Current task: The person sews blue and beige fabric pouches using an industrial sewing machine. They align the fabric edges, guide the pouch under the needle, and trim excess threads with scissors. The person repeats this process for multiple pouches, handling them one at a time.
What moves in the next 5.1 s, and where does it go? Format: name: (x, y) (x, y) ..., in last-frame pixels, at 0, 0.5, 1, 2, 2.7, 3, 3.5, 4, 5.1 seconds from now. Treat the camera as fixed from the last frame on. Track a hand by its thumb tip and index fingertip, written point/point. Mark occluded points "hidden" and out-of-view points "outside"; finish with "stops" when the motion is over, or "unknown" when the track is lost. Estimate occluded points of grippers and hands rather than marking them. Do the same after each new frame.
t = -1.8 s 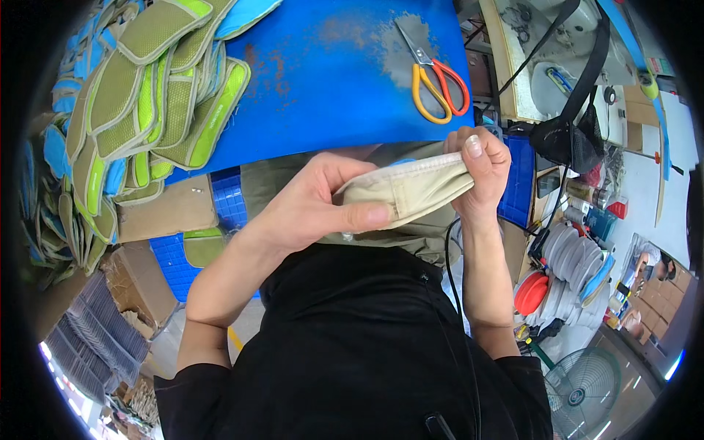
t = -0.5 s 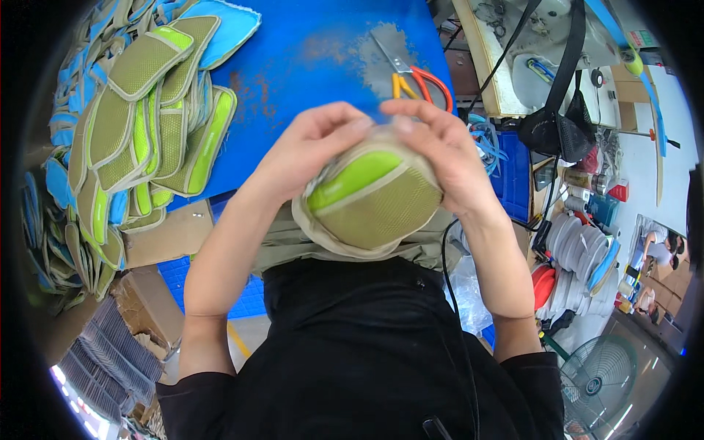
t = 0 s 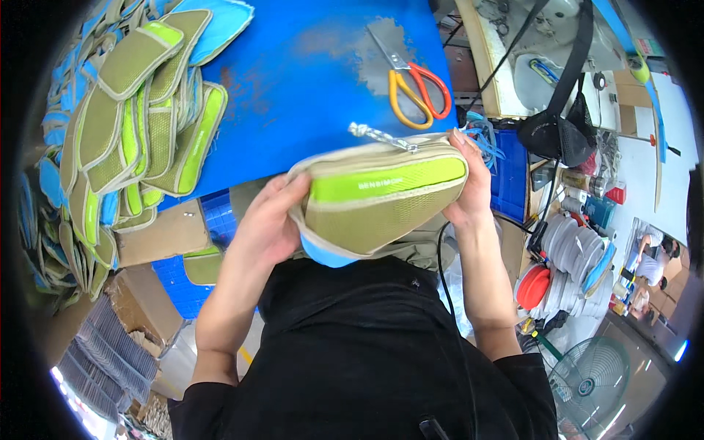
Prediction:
blue, beige and olive fabric pouch: (376, 200) (385, 192) (381, 184) (362, 154) (350, 160) (330, 155) (338, 79) (338, 18) outside
left hand: (297, 169)/(331, 165) (295, 158)/(342, 152) (297, 150)/(338, 142) (231, 144)/(224, 132) (246, 170)/(230, 165) (309, 101)/(314, 26) (288, 30)/outside outside outside
right hand: (460, 136)/(440, 138) (467, 132)/(444, 131) (462, 131)/(432, 125) (451, 142)/(456, 133) (456, 165)/(470, 185) (385, 214)/(418, 178) (437, 117)/(432, 112) (370, 13)/(369, 37) unknown

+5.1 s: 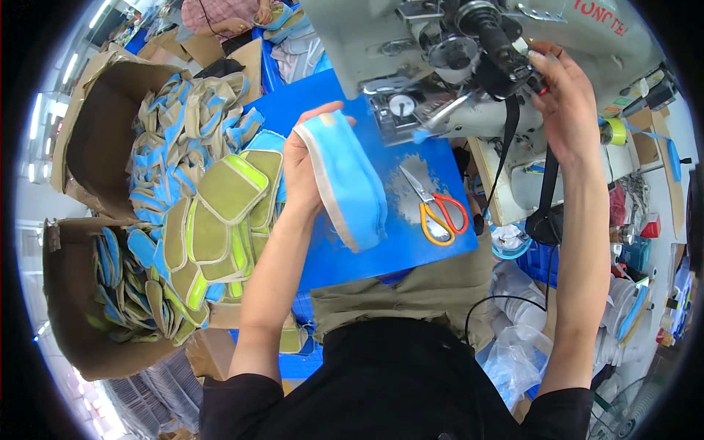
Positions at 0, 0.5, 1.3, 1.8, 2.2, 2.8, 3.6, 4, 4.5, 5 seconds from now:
blue, beige and olive fabric pouch: (345, 181) (355, 174) (363, 178) (362, 174) (359, 170) (370, 167) (326, 213) stops
left hand: (336, 126)/(339, 105) (331, 126)/(337, 113) (346, 103)/(343, 89) (348, 111)/(341, 92) (350, 114)/(344, 96) (386, 129)/(375, 112) (366, 112)/(357, 89) (377, 122)/(376, 119) (377, 118)/(376, 112) (383, 130)/(369, 107)
right hand: (537, 58)/(528, 46) (377, 186)/(383, 166) (378, 140)/(376, 141) (370, 147)/(377, 146) (364, 147)/(372, 145) (375, 162)/(378, 150) (431, 147)/(430, 123) (424, 123)/(420, 106) (425, 119)/(426, 114) (441, 122)/(437, 112)

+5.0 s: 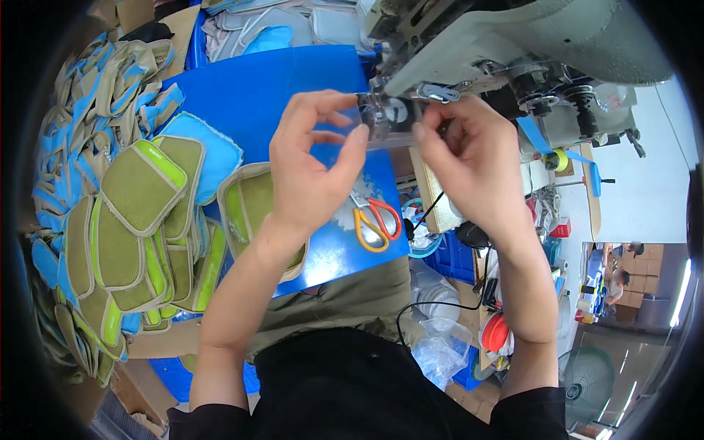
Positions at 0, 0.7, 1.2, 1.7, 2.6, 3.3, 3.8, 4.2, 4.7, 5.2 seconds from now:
thin light blue sewing thread: hidden hidden hidden hidden (373, 105) (395, 126) (394, 151) (393, 144) (374, 141) (383, 159)
left hand: (361, 131)/(351, 103) (386, 120)/(356, 78) (383, 133)/(354, 78) (391, 140)/(359, 80) (352, 112)/(354, 95) (365, 118)/(359, 83) (390, 151)/(389, 153) (390, 157)/(387, 162) (373, 157)/(372, 163) (379, 181)/(375, 177)
right hand: (431, 136)/(426, 124) (460, 137)/(438, 113) (472, 137)/(440, 112) (457, 130)/(432, 102) (397, 108)/(408, 108) (419, 144)/(424, 142) (397, 187)/(405, 185) (434, 159)/(427, 124) (413, 164)/(408, 123) (408, 167)/(409, 126)

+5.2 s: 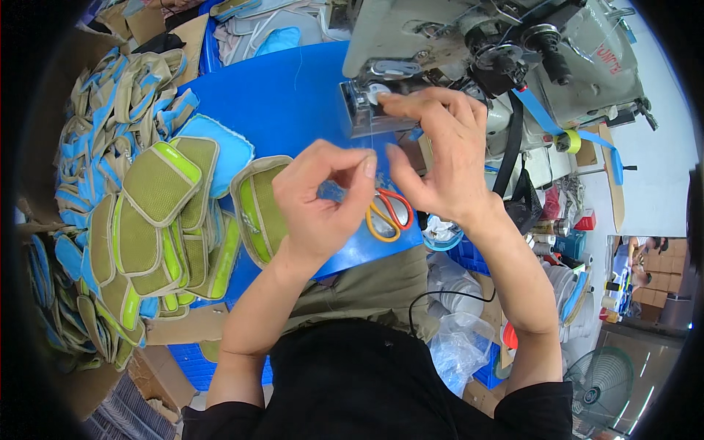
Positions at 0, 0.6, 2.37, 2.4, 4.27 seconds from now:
thin light blue sewing thread: (372, 143) (423, 187) hidden hidden (333, 121)
left hand: (369, 165)/(365, 161) (405, 246)/(415, 240) (327, 95)/(316, 87) (337, 96)/(325, 87) (303, 142)/(303, 147)
right hand: (400, 150)/(394, 109) (443, 126)/(447, 125) (382, 264)/(383, 254) (385, 264)/(386, 254) unknown

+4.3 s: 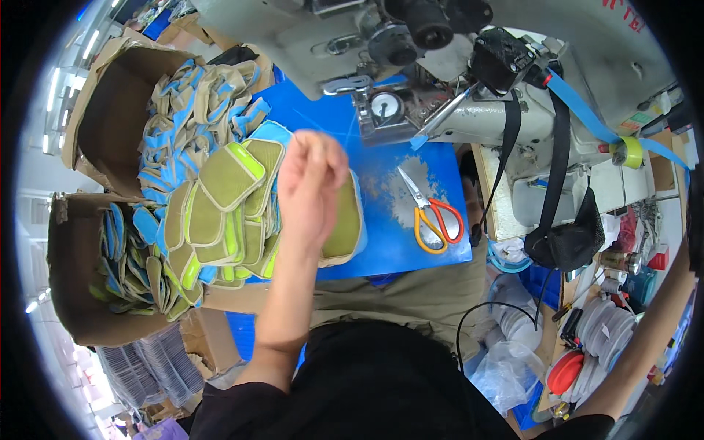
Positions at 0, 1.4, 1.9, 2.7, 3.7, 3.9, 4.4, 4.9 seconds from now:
metal swing-arm binding tape guide: (444, 114) (444, 114) (444, 114) (444, 114) (454, 114) (422, 111) (409, 102) (409, 102)
thin light blue sewing thread: (348, 134) (338, 143) (339, 133) hidden (330, 81) (332, 72) hidden hidden
left hand: (319, 154)/(322, 157) (279, 137)/(287, 135) (360, 133)/(344, 101) (350, 159)/(342, 157) (293, 78)/(281, 51) (299, 64)/(289, 46) (312, 132)/(301, 121) (332, 158)/(345, 146)

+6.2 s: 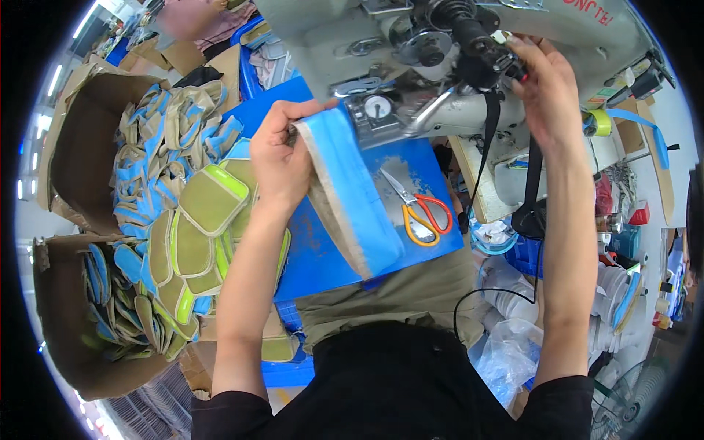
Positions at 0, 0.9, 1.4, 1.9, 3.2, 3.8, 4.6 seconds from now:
blue, beige and olive fabric pouch: (350, 192) (357, 184) (354, 185) (353, 181) (345, 157) (344, 145) (338, 137)
left hand: (315, 121)/(319, 110) (312, 123)/(312, 104) (367, 139)/(356, 129) (367, 135)/(354, 123) (364, 130)/(353, 111) (364, 131)/(352, 107) (363, 127)/(350, 100)
right hand: (516, 39)/(508, 29) (365, 172)/(363, 164) (366, 171)/(362, 161) (368, 162)/(360, 150) (366, 158)/(360, 140) (368, 153)/(362, 140) (437, 176)/(440, 147)

